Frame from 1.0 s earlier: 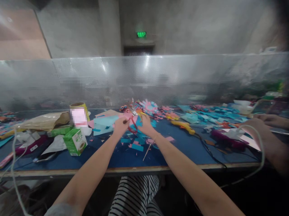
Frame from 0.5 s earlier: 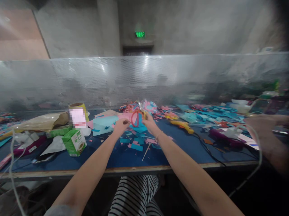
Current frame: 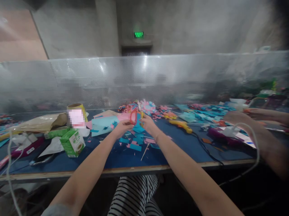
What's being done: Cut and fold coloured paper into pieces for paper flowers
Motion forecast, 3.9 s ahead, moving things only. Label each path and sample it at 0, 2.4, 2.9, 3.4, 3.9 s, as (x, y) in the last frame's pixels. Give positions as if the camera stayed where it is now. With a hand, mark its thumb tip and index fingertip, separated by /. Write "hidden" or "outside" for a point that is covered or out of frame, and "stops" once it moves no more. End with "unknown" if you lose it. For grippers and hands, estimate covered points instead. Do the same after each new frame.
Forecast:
scissors with red and yellow handles: (138, 113) hidden (144, 110) (145, 112) (146, 113)
left hand: (134, 126)/(135, 123) (127, 212)/outside unknown

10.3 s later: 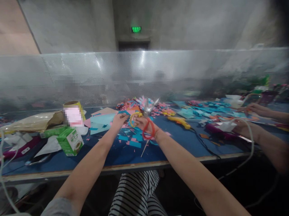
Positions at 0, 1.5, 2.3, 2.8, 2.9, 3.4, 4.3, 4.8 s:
scissors with red and yellow handles: (145, 116) (147, 117) (145, 115) (135, 118) (135, 117) (134, 120) stops
small curved blue paper piece: (124, 112) (124, 113) (121, 112) (118, 111) (118, 111) (118, 111) (121, 111) (120, 111)
left hand: (130, 115)/(129, 118) (130, 116)/(128, 118) (127, 114)/(126, 115) (124, 112)/(122, 113) stops
right hand: (136, 119)/(137, 117) (136, 116)/(139, 118) (135, 118)/(138, 117) (134, 117)/(138, 121) (134, 119)/(138, 121) (133, 124)/(135, 123) (131, 125)/(134, 126) (133, 125)/(135, 127)

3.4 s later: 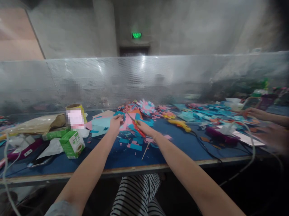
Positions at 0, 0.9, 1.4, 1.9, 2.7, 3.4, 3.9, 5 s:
scissors with red and yellow handles: (135, 122) (135, 125) (134, 124) (136, 121) (141, 116) (139, 120) (136, 121) (135, 121)
small curved blue paper piece: (119, 114) (122, 114) (122, 114) (122, 115) (129, 117) (122, 114) stops
left hand: (125, 115)/(123, 116) (127, 116)/(125, 118) (126, 116)/(124, 117) (128, 117)/(126, 118) (134, 122)/(133, 122) (128, 118)/(126, 119) (126, 117)/(124, 118) (128, 116)/(125, 117)
right hand: (134, 126)/(136, 126) (132, 127)/(134, 129) (134, 127)/(136, 130) (134, 125)/(137, 126) (135, 123)/(139, 120) (141, 126)/(141, 125) (136, 124)/(139, 123) (135, 125)/(139, 122)

